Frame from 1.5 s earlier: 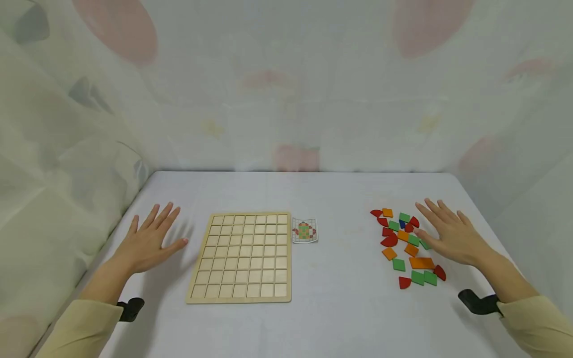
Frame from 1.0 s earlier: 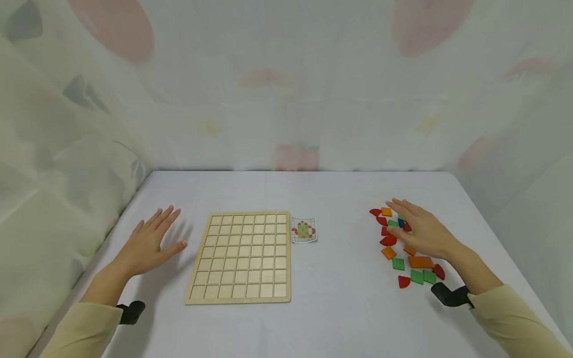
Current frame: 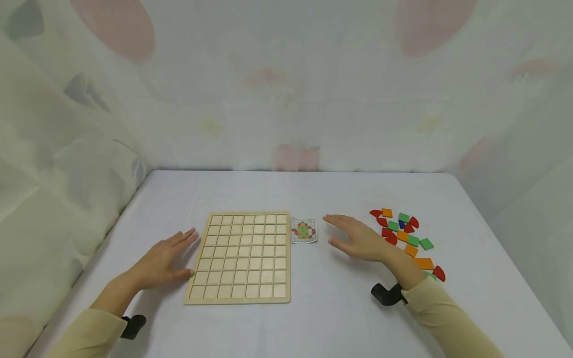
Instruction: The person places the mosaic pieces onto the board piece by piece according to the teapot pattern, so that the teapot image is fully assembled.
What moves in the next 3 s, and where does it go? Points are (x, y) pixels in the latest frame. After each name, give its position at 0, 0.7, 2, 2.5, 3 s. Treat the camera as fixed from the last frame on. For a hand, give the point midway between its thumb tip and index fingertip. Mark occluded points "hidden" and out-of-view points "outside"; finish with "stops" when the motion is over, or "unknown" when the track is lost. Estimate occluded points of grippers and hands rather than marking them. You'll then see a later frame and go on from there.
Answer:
wooden grid board: (244, 256) (243, 256) (262, 253) (278, 253) (291, 254)
teapot pattern card: (304, 231) (303, 231) (327, 225) (339, 224) (349, 226)
left hand: (189, 255) (193, 259) (212, 259) (228, 258) (242, 258)
right hand: (321, 231) (300, 243) (323, 240) (334, 239) (344, 240)

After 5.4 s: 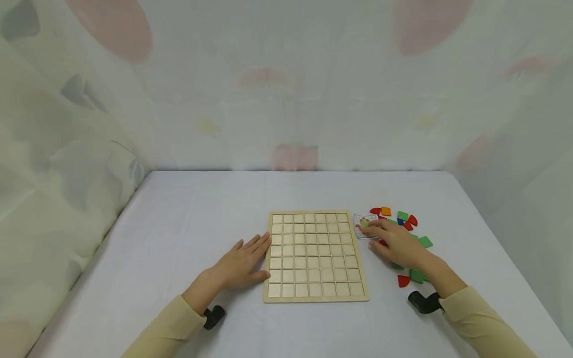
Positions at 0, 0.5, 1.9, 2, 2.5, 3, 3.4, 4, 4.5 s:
blue semicircle tile: (400, 222) (400, 222) (402, 220) (403, 219) (403, 219) (403, 219) (402, 218) (395, 212) (368, 211)
right hand: (362, 238) (387, 224) (398, 224) (400, 224) (400, 222) (400, 223) (401, 223) (392, 215) (365, 214)

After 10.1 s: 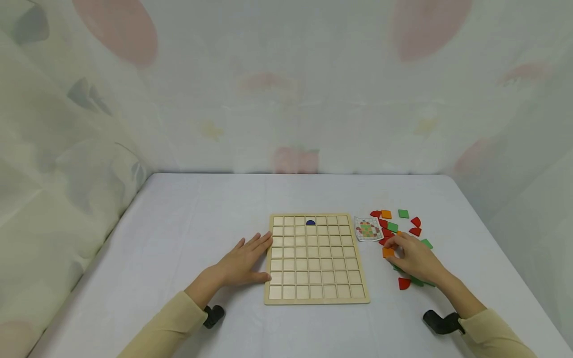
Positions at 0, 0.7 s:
orange square tile: (389, 253) (371, 240)
right hand: (381, 256) (364, 243)

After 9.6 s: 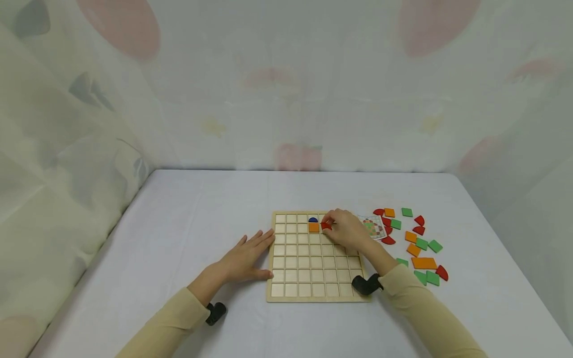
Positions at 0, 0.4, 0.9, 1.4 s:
right hand: (317, 228) (316, 229) (316, 229) (332, 223)

